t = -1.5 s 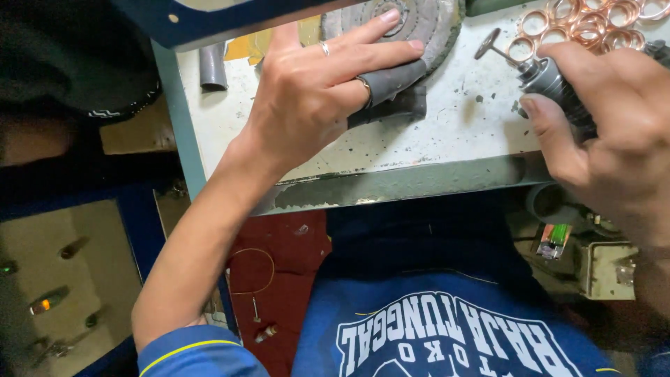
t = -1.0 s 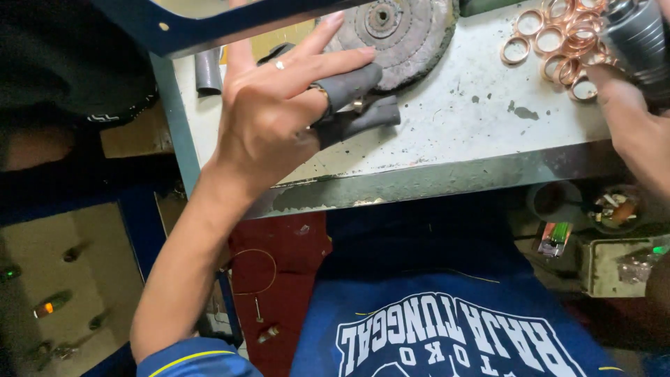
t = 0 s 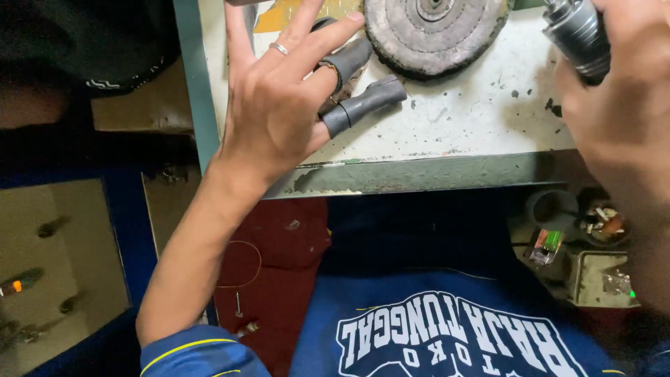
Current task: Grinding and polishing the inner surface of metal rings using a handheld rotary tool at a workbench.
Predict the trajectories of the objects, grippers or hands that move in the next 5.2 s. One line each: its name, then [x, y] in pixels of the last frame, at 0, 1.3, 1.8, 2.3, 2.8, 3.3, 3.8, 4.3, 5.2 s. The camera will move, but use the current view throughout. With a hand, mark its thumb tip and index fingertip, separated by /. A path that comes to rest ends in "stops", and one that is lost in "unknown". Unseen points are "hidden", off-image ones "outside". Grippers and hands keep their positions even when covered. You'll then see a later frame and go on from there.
handheld rotary tool: hidden [537, 38] outside [656, 45] [636, 56] [507, 91] stops
left hand: [332, 70]/[325, 87] [380, 78]/[387, 90] [381, 79]/[399, 87] [376, 75]/[385, 94] [375, 55]/[373, 63] [401, 52]/[428, 50] [410, 59]/[416, 56] [416, 53]/[437, 48] [405, 53]/[419, 51]

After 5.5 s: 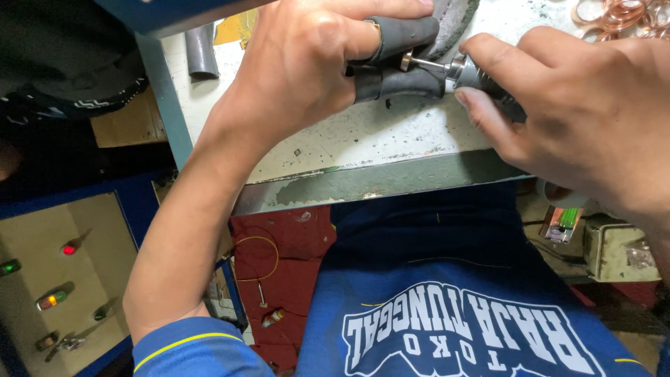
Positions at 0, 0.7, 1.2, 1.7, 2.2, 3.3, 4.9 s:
handheld rotary tool: [483, 79] [479, 77] [479, 78] [482, 77] [483, 78] [483, 76] [668, 4]
rose-gold metal ring: [406, 62] [405, 61] [405, 60] [407, 60] [407, 61] [405, 60] [309, 83]
left hand: [359, 49]/[385, 45] [364, 43]/[389, 44] [361, 41]/[389, 43] [389, 38]/[413, 30] [384, 40]/[403, 35] [384, 38]/[402, 31] [319, 82]/[302, 83]
right hand: [466, 91]/[478, 42] [464, 90]/[473, 39] [466, 91]/[477, 42] [464, 88]/[477, 42] [469, 89]/[477, 42] [467, 89]/[472, 40] [600, 20]/[620, 2]

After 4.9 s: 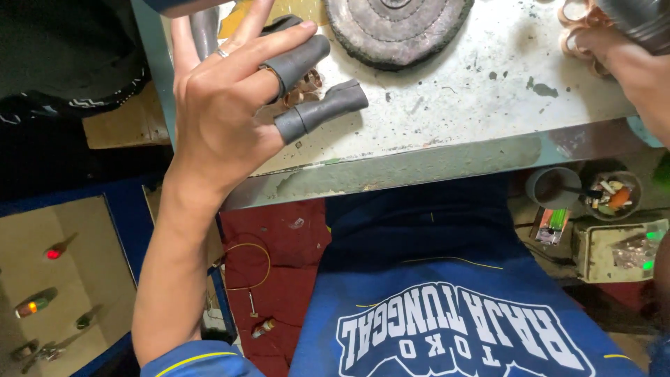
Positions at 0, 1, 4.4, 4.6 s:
handheld rotary tool: [639, 19] [530, 57] [632, 40] [594, 51]
left hand: [321, 81]/[304, 81] [238, 125]/[276, 116] [321, 65]/[330, 77] [318, 64]/[330, 75]
right hand: [579, 32]/[596, 17] [491, 70]/outside [570, 45]/[580, 13] unknown

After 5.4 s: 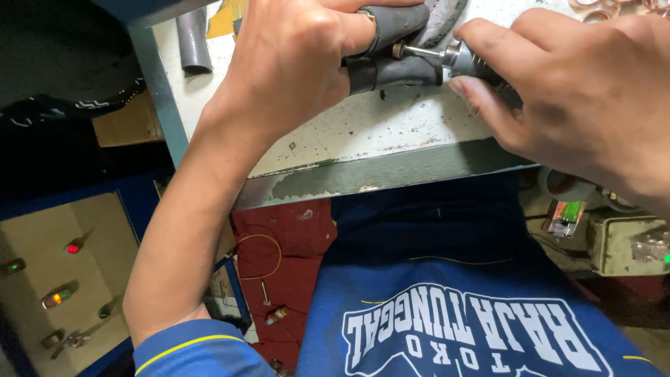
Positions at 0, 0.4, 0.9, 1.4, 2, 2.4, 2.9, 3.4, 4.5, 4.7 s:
left hand: [331, 33]/[347, 44] [326, 33]/[341, 49] [318, 35]/[326, 57] [311, 40]/[318, 60] [307, 41]/[322, 63] [312, 42]/[322, 62] [305, 40]/[317, 63] [307, 34]/[327, 60] [311, 34]/[325, 59] [311, 28]/[329, 57]

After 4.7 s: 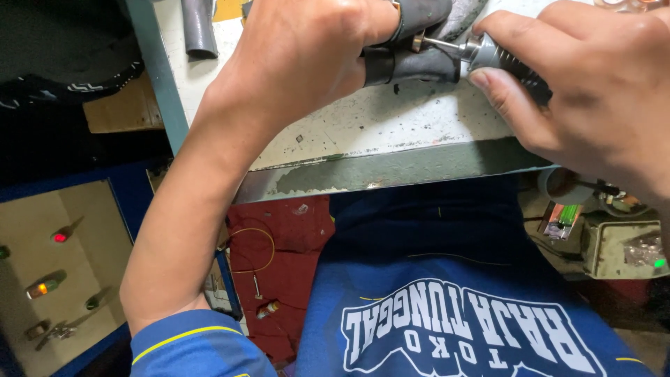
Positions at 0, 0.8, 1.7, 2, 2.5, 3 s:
handheld rotary tool: [502, 60] [558, 50] [565, 64] [549, 64] [443, 65] [497, 18]
rose-gold metal ring: [418, 42] [419, 38] [301, 86] hidden hidden hidden
rose-gold metal ring: hidden hidden [419, 75] [419, 75] [413, 79] [425, 53]
left hand: [327, 19]/[345, 49] [311, 22]/[336, 51] [323, 92]/[298, 73] [253, 120]/[245, 99] [307, 178]/[252, 135] [283, 152]/[286, 78]
right hand: [478, 69]/[492, 27] [529, 67]/[537, 9] [534, 69]/[539, 26] [520, 75]/[524, 26] [418, 84]/[436, 22] [427, 45]/[441, 46]

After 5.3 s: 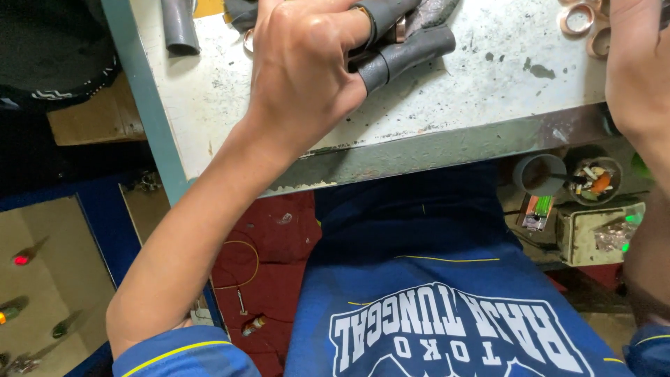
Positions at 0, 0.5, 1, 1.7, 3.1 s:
handheld rotary tool: hidden hidden [572, 50] [474, 65] [477, 69]
rose-gold metal ring: [400, 29] [397, 29] [402, 38] [401, 46] [406, 45]
left hand: [334, 65]/[331, 67] [320, 82]/[314, 65] [315, 39]/[331, 55] [310, 32]/[330, 63] [318, 18]/[334, 56]

